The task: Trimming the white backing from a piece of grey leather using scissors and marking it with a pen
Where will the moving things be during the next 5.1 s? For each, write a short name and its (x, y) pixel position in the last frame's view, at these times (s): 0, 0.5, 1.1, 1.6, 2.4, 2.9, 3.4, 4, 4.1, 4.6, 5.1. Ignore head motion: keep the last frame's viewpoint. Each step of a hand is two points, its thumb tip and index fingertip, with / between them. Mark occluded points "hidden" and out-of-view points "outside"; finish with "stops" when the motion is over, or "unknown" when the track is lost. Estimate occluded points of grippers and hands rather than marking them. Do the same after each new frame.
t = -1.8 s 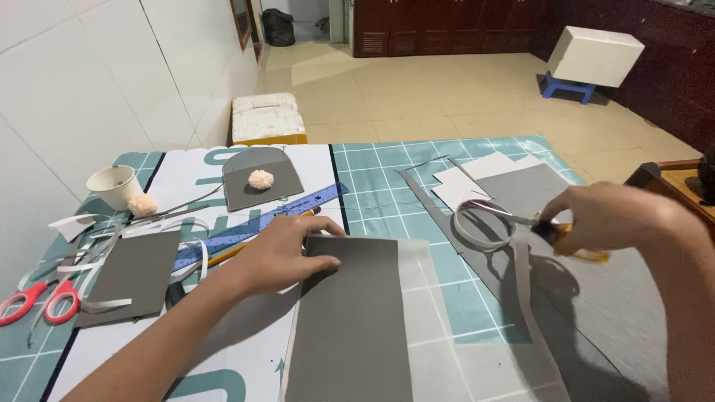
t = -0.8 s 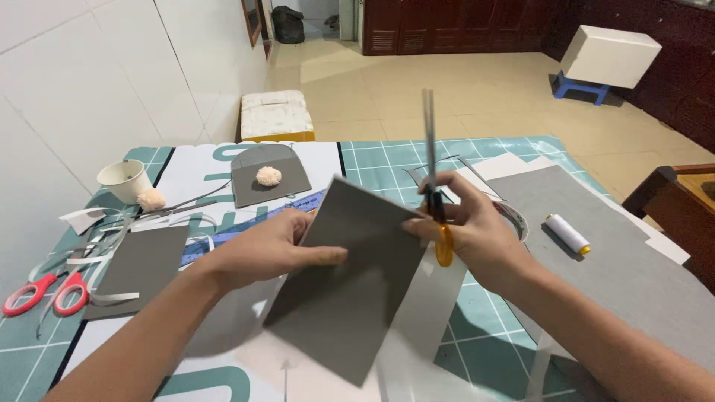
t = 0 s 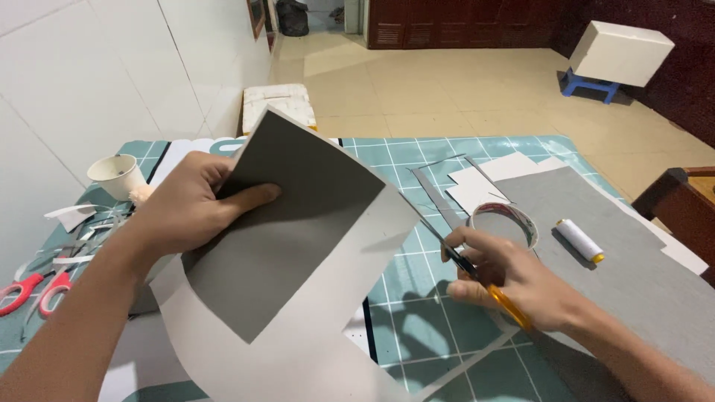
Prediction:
orange-handled scissors: (460, 259) (453, 266) (451, 266) (454, 271) (452, 271) (453, 276) (453, 280) (452, 275) (450, 275) (455, 283) (453, 285)
grey leather piece with white backing: (281, 223) (280, 232) (274, 230) (279, 235) (290, 248) (291, 252) (294, 254) (297, 252) (296, 252) (299, 258) (302, 260)
left hand: (273, 191)/(279, 205) (278, 200)/(279, 215) (272, 201)/(264, 218) (277, 202)/(280, 218) (292, 215)/(291, 230) (295, 219)/(298, 230) (301, 223)/(290, 242) (301, 221)/(294, 237) (299, 220)/(292, 234) (304, 226)/(281, 248) (307, 232)/(287, 248)
right hand: (450, 286)/(442, 266) (436, 295)/(433, 271) (436, 297)/(431, 266) (437, 300)/(433, 284) (431, 301)/(428, 275) (432, 302)/(423, 266) (425, 300)/(412, 269) (425, 297)/(414, 260) (426, 295)/(415, 259) (428, 293)/(411, 269) (425, 296)/(409, 267)

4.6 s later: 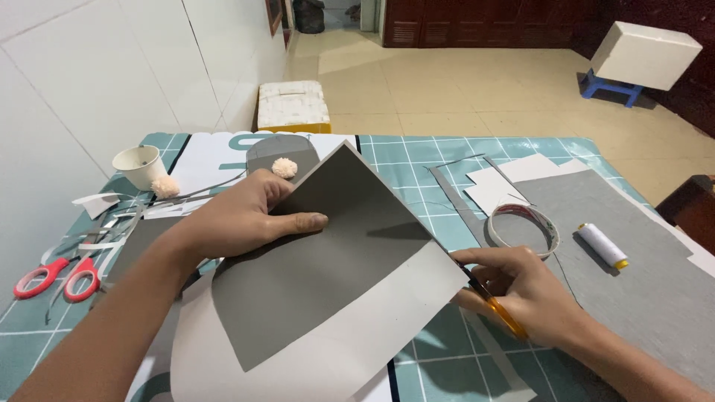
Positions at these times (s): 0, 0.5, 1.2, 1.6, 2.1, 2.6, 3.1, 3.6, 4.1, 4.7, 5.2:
grey leather piece with white backing: (320, 252) (322, 255) (325, 258) (335, 272) (335, 274) (340, 282) (353, 296) (352, 295) (359, 306) stops
left hand: (325, 221)/(303, 242) (328, 227)/(307, 242) (330, 228)/(316, 248) (344, 239)/(321, 260) (341, 242)/(323, 258) (351, 245)/(318, 262) (363, 260)/(322, 272) (361, 260)/(332, 275) (371, 269)/(326, 275) (372, 271)/(337, 285) (373, 270)/(342, 287)
right hand: (448, 293)/(430, 268) (444, 296)/(428, 266) (448, 296)/(429, 264) (444, 295)/(431, 272) (449, 296)/(434, 266) (445, 302)/(425, 269) (441, 293)/(426, 263) (440, 293)/(425, 262) (440, 306)/(426, 274) (439, 292)/(425, 261) (439, 291)/(425, 265)

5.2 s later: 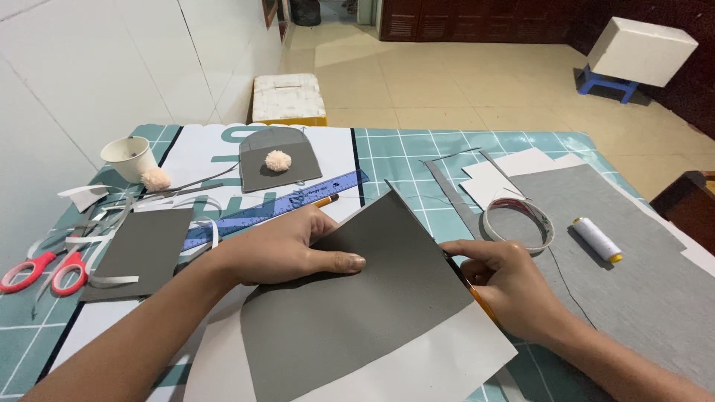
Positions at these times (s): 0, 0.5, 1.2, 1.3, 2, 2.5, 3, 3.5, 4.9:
orange-handled scissors: (460, 275) (465, 238) (549, 195) (557, 190) (516, 221) (473, 256) stops
grey leather piece with white backing: (355, 304) (344, 327) (425, 213) (433, 192) (381, 163) (323, 118) (340, 128) stops
left hand: (366, 263)/(336, 281) (367, 304)/(353, 295) (207, 115)/(324, 158) (245, 142)/(340, 173) (347, 192)/(345, 202) (293, 151)/(291, 151) (308, 162)/(293, 191) (310, 164)/(299, 190) (309, 164)/(301, 179)
right hand: (434, 285)/(420, 259) (444, 259)/(432, 235) (498, 207)/(520, 189) (513, 197)/(536, 182) (482, 232)/(487, 226) (453, 274)/(454, 274) (450, 276)/(456, 275) stops

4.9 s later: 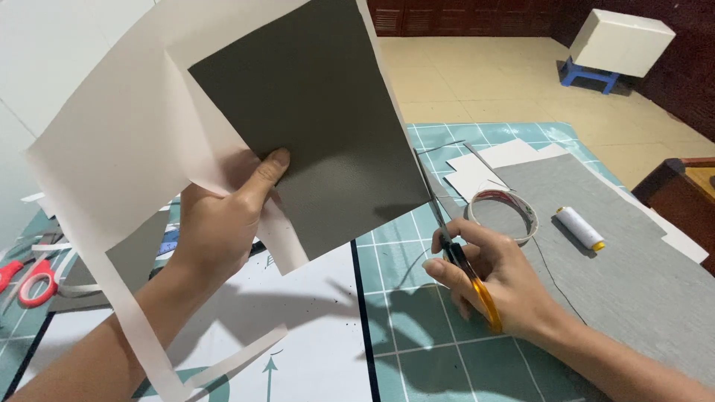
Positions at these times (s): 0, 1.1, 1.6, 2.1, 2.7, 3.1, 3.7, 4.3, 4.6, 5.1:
orange-handled scissors: (451, 248) (454, 243) (458, 249) (459, 246) (461, 246) (458, 246) (460, 248) (460, 247) (459, 249) (466, 249)
grey leather piece with white backing: (313, 121) (309, 116) (326, 132) (335, 143) (340, 146) (343, 153) (344, 155) (357, 168) (357, 169) (371, 185)
left hand: (283, 157)/(275, 173) (280, 153)/(272, 156) (294, 164)/(285, 178) (305, 172)/(259, 212) (308, 173)/(236, 218) (310, 176)/(258, 221) (310, 176)/(306, 194) (318, 184)/(285, 222) (318, 186)/(260, 223) (333, 197)/(268, 233)
right hand: (426, 266)/(435, 263) (422, 263)/(443, 262) (426, 262)/(439, 265) (428, 254)/(443, 260) (429, 254)/(442, 263) (426, 253)/(441, 264) (426, 251)/(441, 266) (427, 252)/(421, 250) (431, 254)/(425, 254) (440, 261)/(428, 251)

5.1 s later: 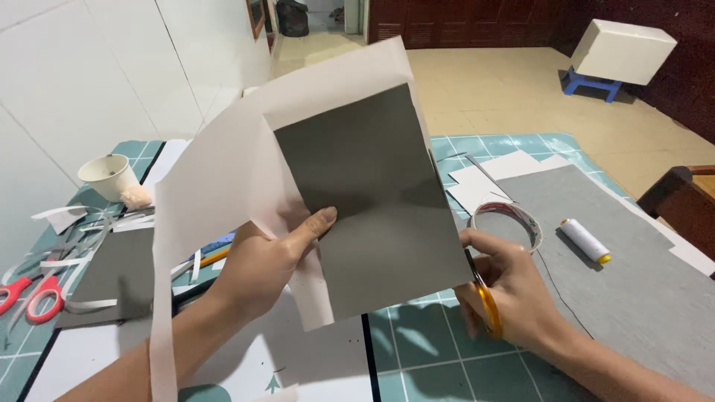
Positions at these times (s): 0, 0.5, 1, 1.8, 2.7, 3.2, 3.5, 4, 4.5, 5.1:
orange-handled scissors: (470, 265) (470, 267) (473, 260) (471, 258) (477, 255) stops
grey leather piece with white backing: (374, 201) (375, 203) (383, 216) (386, 218) (396, 227) (398, 241) (400, 246) (401, 248) (401, 253) (405, 254)
left hand: (336, 213)/(273, 250) (335, 213)/(285, 245) (342, 219)/(339, 236) (344, 224)/(344, 224) (353, 237)/(356, 202) (352, 230)/(360, 209) (354, 233)/(364, 216) (356, 234)/(365, 215) (358, 239)/(367, 217) (359, 240)/(368, 222)
right hand: (445, 277)/(432, 267) (437, 276)/(432, 261) (439, 277)/(434, 261) (434, 276)/(433, 256) (439, 270)/(440, 253) (440, 272)/(439, 253) (442, 267)/(439, 251) (446, 266)/(438, 251) (441, 265)/(440, 250) (447, 260)/(437, 245)

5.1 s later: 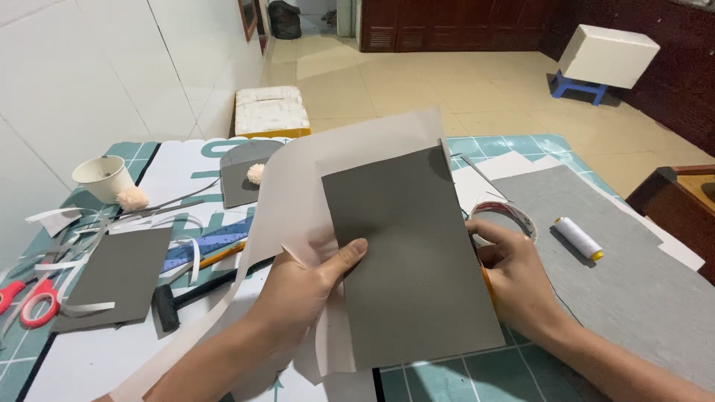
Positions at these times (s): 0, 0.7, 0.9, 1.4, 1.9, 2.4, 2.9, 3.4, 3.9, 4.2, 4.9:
orange-handled scissors: (477, 255) (473, 252) (474, 253) (476, 246) (473, 245) (470, 241) (535, 207) (484, 228) (449, 261) (461, 248) (465, 248)
grey leather piece with white backing: (407, 255) (404, 252) (405, 258) (414, 265) (409, 263) (371, 268) (431, 202) (346, 180) (302, 145) (311, 157) (330, 166)
left hand: (362, 241)/(369, 223) (361, 239)/(369, 220) (363, 242)/(371, 228) (368, 248)/(374, 234) (367, 245)/(376, 226) (351, 236)/(356, 223) (337, 277)/(389, 225) (304, 190)/(297, 172) (247, 145)/(246, 133) (259, 154)/(259, 143) (270, 165)/(265, 182)
right hand: (447, 260)/(437, 245) (447, 257)/(433, 243) (440, 257)/(431, 244) (442, 256)/(437, 241) (439, 258)/(436, 241) (441, 245)/(434, 266) (492, 205)/(491, 220) (447, 244)/(447, 225) (445, 273)/(428, 287) (449, 262)/(435, 269) (440, 262)/(442, 269)

